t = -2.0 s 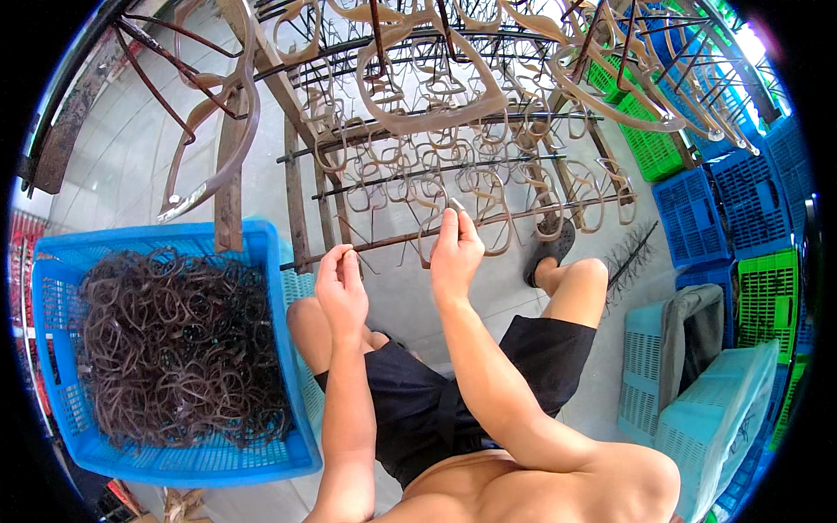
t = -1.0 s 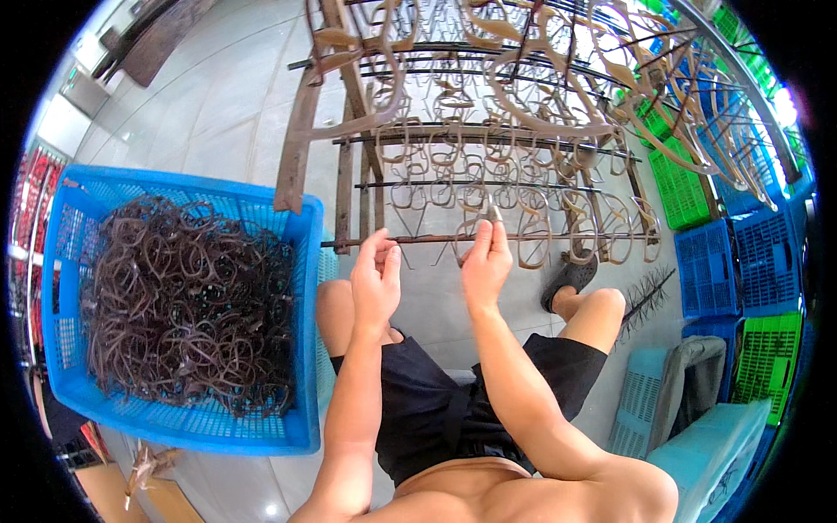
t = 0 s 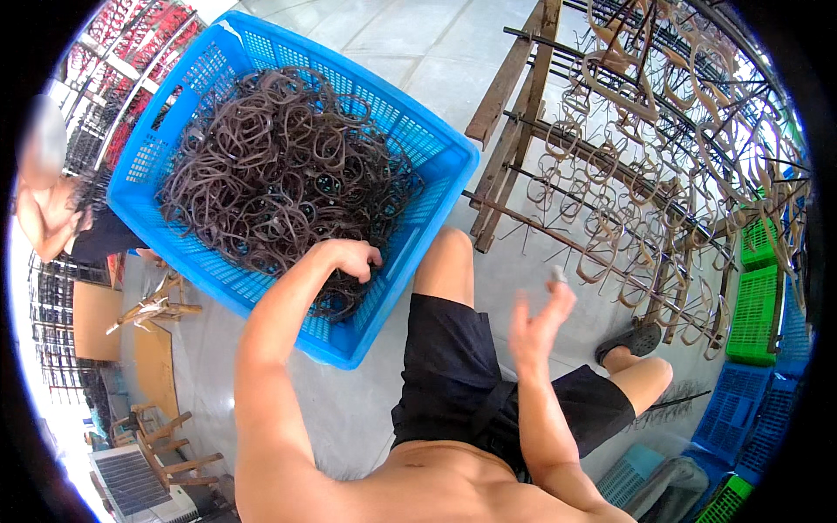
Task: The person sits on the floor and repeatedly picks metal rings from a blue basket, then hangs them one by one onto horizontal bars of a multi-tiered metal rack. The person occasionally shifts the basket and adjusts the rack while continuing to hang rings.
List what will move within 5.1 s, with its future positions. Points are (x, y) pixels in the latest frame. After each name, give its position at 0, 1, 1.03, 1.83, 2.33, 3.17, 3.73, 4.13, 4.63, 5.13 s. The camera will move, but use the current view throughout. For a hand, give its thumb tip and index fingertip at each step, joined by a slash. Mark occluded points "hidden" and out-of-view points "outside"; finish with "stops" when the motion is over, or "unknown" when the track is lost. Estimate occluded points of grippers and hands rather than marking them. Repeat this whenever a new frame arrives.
brown eyeglass frame: (366, 272) (500, 231) (515, 232) (542, 223) (546, 222) (548, 217) (554, 220) (538, 242) stops
left hand: (362, 284)/(374, 262) (456, 253)/(470, 245) (474, 256)/(487, 246) (525, 217)/(526, 219) (525, 219)/(528, 222) (533, 220)/(534, 227) (556, 193)/(551, 208) (434, 204)/(427, 208) (367, 233)/(365, 219) (341, 258)/(328, 237)
right hand: (522, 294)/(553, 276) (499, 257)/(515, 242) (511, 256)/(525, 242) (562, 237)/(555, 233) (567, 233)/(556, 236) (555, 230)/(556, 223) (563, 239)/(565, 234) (546, 270)/(541, 268) (499, 300)/(499, 301) (390, 261)/(388, 254)

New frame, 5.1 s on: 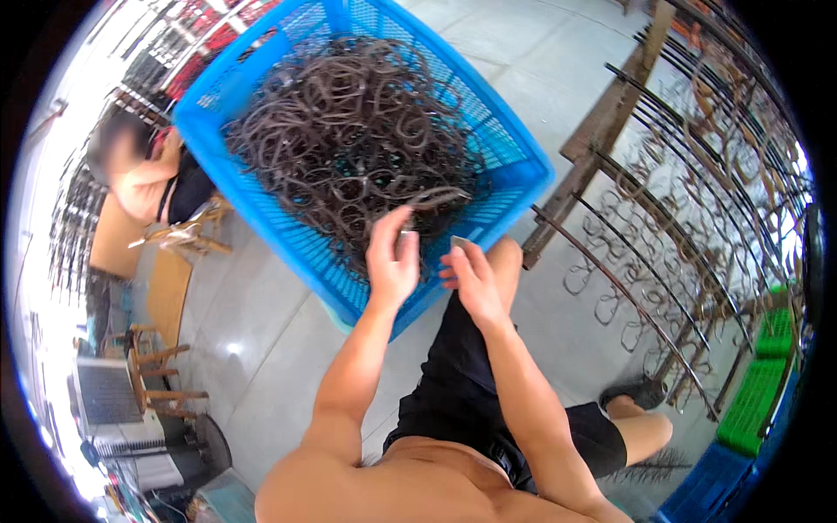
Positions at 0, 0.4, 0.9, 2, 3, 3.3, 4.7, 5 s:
brown eyeglass frame: (429, 207) (463, 232) (519, 242) (710, 393) (705, 384) (707, 394) hidden (708, 375)
brown eyeglass frame: hidden hidden (413, 211) (401, 171) (410, 163) (454, 169) (608, 308) (615, 358)
left hand: (410, 231)/(405, 208) (436, 242)/(443, 234) (402, 193)/(404, 175) (368, 158)/(377, 157) (381, 163)/(392, 156) (404, 165)/(429, 164) (567, 302)/(580, 311) (570, 369)/(579, 364)
right hand: (456, 249)/(453, 242) (490, 227)/(514, 230) (555, 254)/(549, 239) (712, 414)/(710, 412) (710, 402)/(711, 396) (708, 411)/(710, 404) (714, 414)/(718, 407) (710, 384)/(715, 386)

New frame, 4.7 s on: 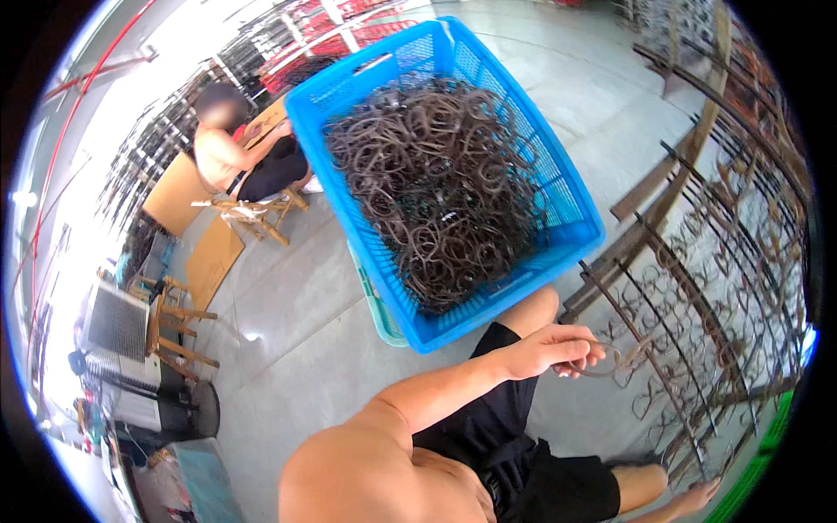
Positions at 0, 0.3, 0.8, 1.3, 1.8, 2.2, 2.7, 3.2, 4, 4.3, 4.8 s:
brown eyeglass frame: hidden (713, 443) (717, 453) (710, 453) (712, 449) (712, 447) (713, 449) (721, 467) stops
brown eyeglass frame: (612, 357) (598, 402) (621, 401) (614, 397) (619, 405) (619, 409) (617, 415) (640, 412) (694, 415) (695, 411) (688, 422)
brown eyeglass frame: hidden hidden hidden hidden hidden hidden hidden (613, 438) (544, 352) (551, 355) (578, 370)
left hand: (576, 349)/(587, 359) (573, 411)/(583, 410) (595, 431)/(607, 424) (595, 426)/(601, 422) (600, 432)/(606, 428) (599, 435)/(605, 433) (597, 439)/(604, 437) (609, 449)/(618, 444) (523, 366)/(533, 361) (536, 357)/(535, 350) (556, 366)/(562, 359)
right hand: (714, 481)/(719, 475) (713, 451)/(718, 452) (707, 464)/(718, 473) (713, 466)/(711, 460) (710, 461)/(711, 458) (710, 458)/(711, 455) (712, 460)/(711, 458) (654, 452)/(662, 441) (705, 440)/(702, 435) (706, 436)/(704, 430) (702, 430)/(702, 426)

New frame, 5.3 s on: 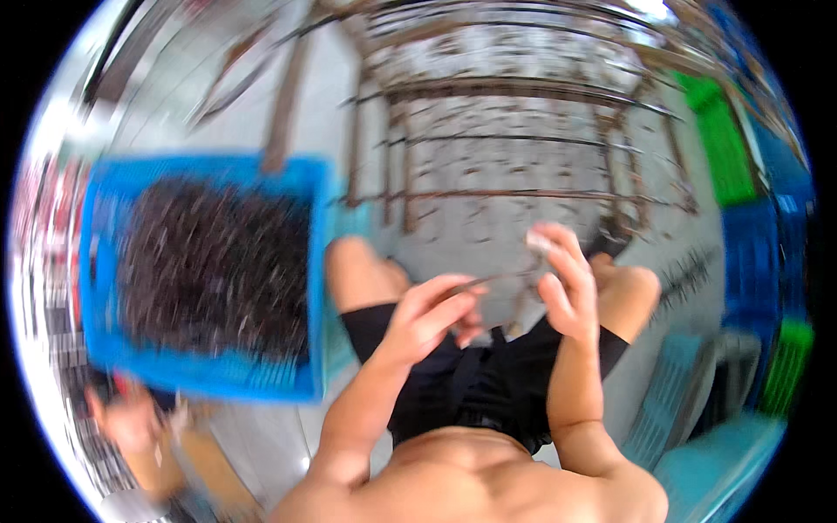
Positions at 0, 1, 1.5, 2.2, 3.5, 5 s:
brown eyeglass frame: (627, 193) (643, 211) stops
brown eyeglass frame: (494, 278) (604, 187) (582, 175) hidden hidden hidden
brown eyeglass frame: hidden hidden hidden (383, 249) (542, 174) (553, 186)
brown eyeglass frame: hidden hidden hidden hidden (392, 292) (456, 299)
left hand: (456, 297)/(472, 287) (300, 273)/(293, 265) (294, 293)/(291, 293) (354, 314)/(377, 309) (365, 299)/(361, 291) (428, 292)/(427, 281)
right hand: (540, 269)/(546, 240) (616, 194)/(604, 199) (592, 192)/(586, 187) (422, 272)/(421, 246) (554, 189)/(545, 192) (567, 184)/(556, 188)

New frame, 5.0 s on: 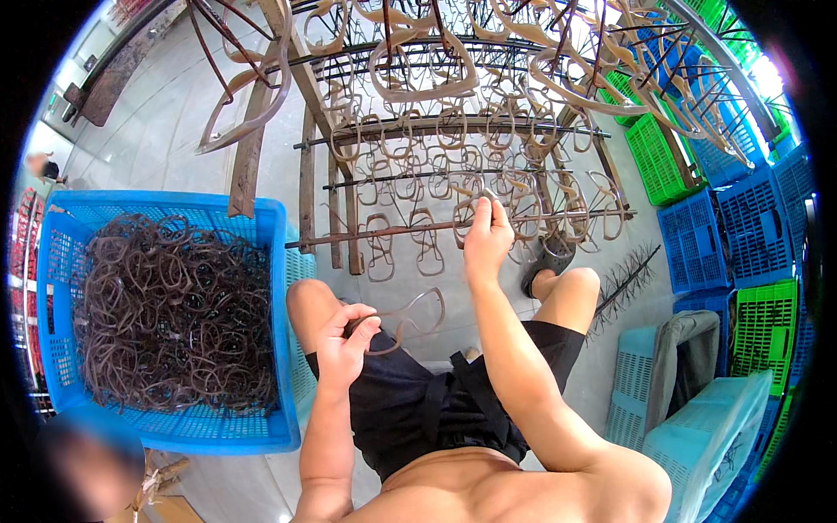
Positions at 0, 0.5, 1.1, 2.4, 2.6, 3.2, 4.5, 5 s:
brown eyeglass frame: (403, 323) (392, 309) (420, 220) (411, 222) (421, 223) (419, 218) hidden hidden
brown eyeglass frame: hidden hidden hidden hidden hidden (252, 288) (386, 223) (382, 215)
left hand: (377, 322)/(374, 312) (362, 289)/(360, 276) (335, 235)/(337, 234) (338, 240)/(339, 237) (260, 257)/(254, 254) (253, 299)/(251, 291) (235, 355)/(225, 331) (335, 227)/(338, 225)
right hand: (483, 202)/(474, 208) (424, 289)/(422, 281) (435, 222)/(421, 230) (416, 221)/(416, 215) (429, 216)/(419, 226) (402, 233)/(429, 216) (386, 232)/(387, 223) (378, 215)/(379, 214)

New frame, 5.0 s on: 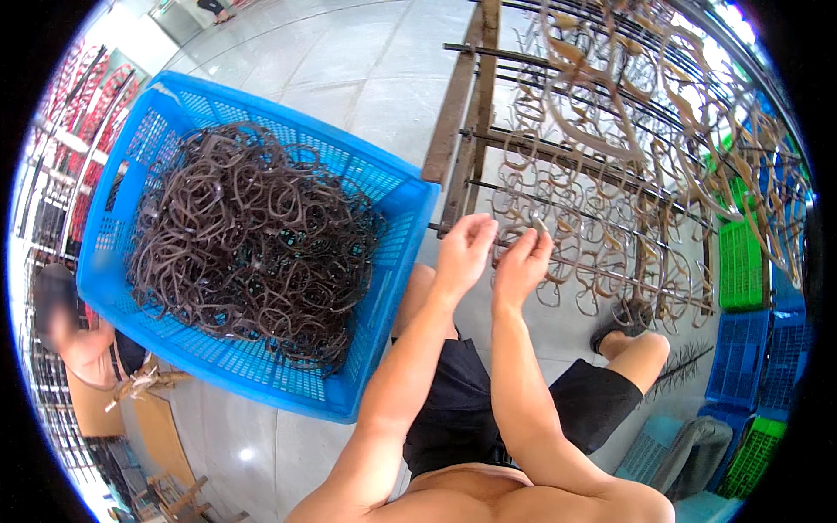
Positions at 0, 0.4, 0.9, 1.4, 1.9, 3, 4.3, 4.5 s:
long metal rod with wire prongs: (575, 267) (575, 267) (575, 267) (575, 267) (575, 267) (588, 264) (552, 282) (547, 282)
brown eyeglass frame: (519, 229) (509, 227) (509, 223) (496, 221) (501, 224) (582, 315) stops
left hand: (489, 227)/(488, 225) (494, 229)/(495, 229) (494, 237)/(493, 235) (479, 240)/(483, 245) (477, 242)/(481, 246) (445, 233)/(446, 218) (383, 311)/(384, 312) (384, 332)/(381, 330)
right hand: (530, 232)/(528, 230) (534, 230)/(527, 231) (525, 234)/(516, 241) (505, 237)/(498, 246) (505, 239)/(499, 241) (693, 307)/(704, 293) (660, 318)/(663, 325) (651, 319)/(654, 322)

